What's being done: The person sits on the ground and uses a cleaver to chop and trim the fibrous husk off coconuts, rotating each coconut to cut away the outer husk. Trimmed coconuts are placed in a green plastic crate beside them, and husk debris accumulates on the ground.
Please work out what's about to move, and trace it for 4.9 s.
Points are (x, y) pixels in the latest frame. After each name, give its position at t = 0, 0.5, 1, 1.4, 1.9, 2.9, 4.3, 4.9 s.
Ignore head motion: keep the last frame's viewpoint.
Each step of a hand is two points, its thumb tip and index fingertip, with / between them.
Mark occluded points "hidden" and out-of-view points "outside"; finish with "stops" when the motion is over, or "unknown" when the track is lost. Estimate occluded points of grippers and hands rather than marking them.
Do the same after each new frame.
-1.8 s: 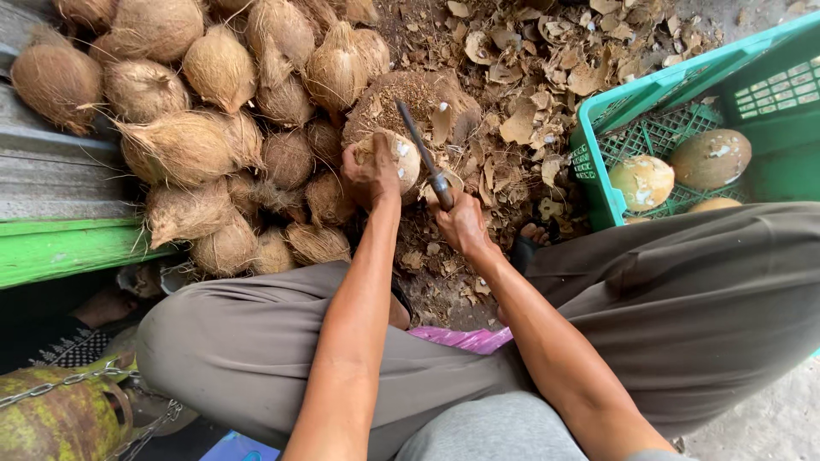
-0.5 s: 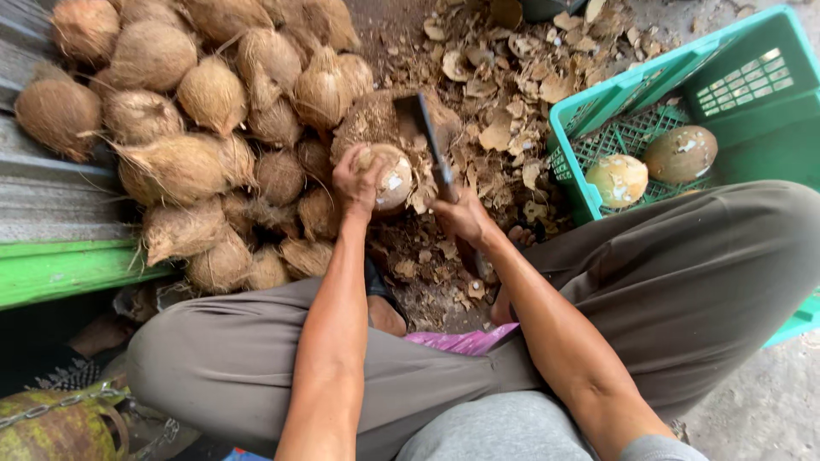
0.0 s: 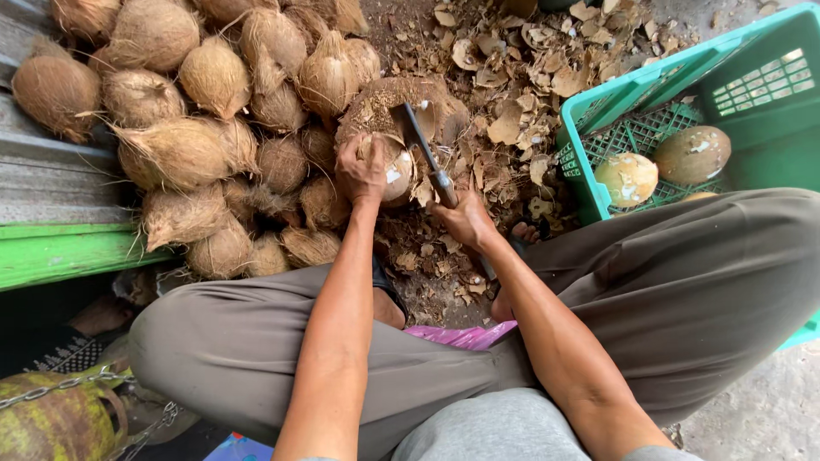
partly shelled pale coconut: (383, 169) (382, 169) (386, 171) (385, 171) (382, 168) (382, 168) (379, 168) (353, 166)
cleaver with dark blade and wooden handle: (434, 172) (436, 178) (444, 162) (437, 174) (429, 170) (446, 156) (434, 177) (505, 107)
left hand: (378, 131)/(365, 131) (376, 131)/(363, 135) (377, 136)/(366, 138) (375, 136)/(367, 143) (378, 130)/(360, 137) (369, 128)/(359, 130) (367, 143)/(340, 156) (362, 152)/(323, 148)
right hand: (431, 201)/(443, 214) (433, 207)/(445, 216) (434, 196)/(445, 210) (432, 204)/(441, 213) (428, 206)/(440, 216) (437, 186)/(446, 201) (433, 212)/(447, 223) (475, 149)/(480, 156)

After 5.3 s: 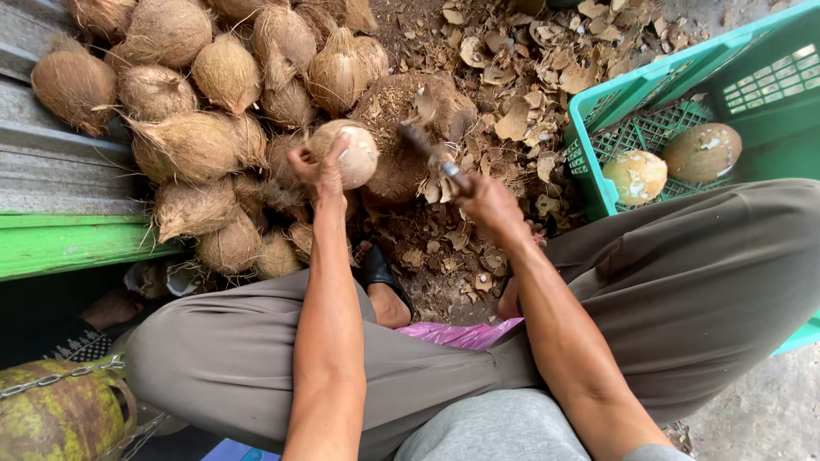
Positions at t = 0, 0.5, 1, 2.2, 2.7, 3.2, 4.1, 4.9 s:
partly shelled pale coconut: (343, 154) (387, 159) (389, 160) (393, 165) stops
cleaver with dark blade and wooden handle: (445, 165) (470, 143) (445, 163) (433, 175) (451, 170) (454, 155) (434, 173) (451, 168)
left hand: (346, 138)/(308, 142) (384, 128)/(367, 128) (367, 119)/(375, 140) (371, 129)/(382, 141) stops
right hand: (458, 195)/(463, 199) (459, 180)/(467, 188) (437, 195)/(446, 208) (437, 194)/(447, 206) (447, 192)/(454, 199) (437, 183)/(451, 201) (436, 199)/(445, 212) (442, 198)/(447, 207)

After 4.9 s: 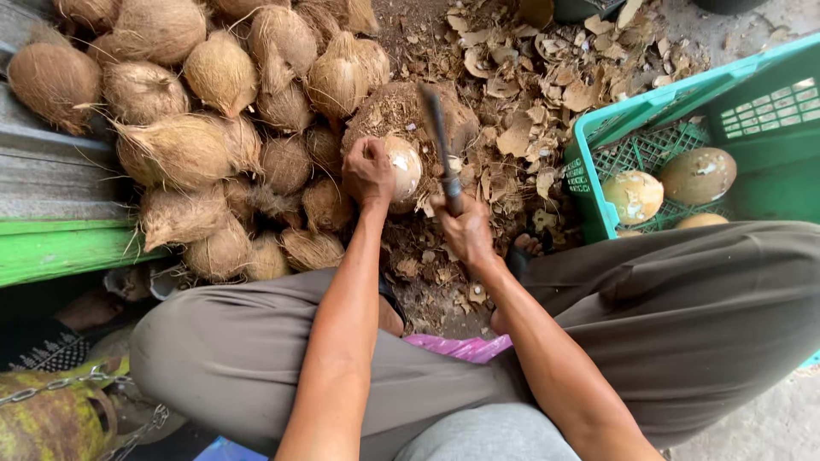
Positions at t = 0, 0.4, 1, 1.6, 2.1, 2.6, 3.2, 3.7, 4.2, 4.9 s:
cleaver with dark blade and wooden handle: (448, 177) (444, 174) (447, 175) (438, 181) (443, 186) (445, 185) (452, 165) (444, 171) (446, 170) (434, 190)
left hand: (369, 133)/(379, 145) (368, 132)/(379, 148) (392, 139)/(369, 129) (377, 126)/(376, 134) (383, 133)/(376, 135) (379, 125)/(370, 136) (375, 133)/(377, 144) (371, 133)/(376, 149) (371, 135)/(376, 147) (372, 139)/(377, 157)

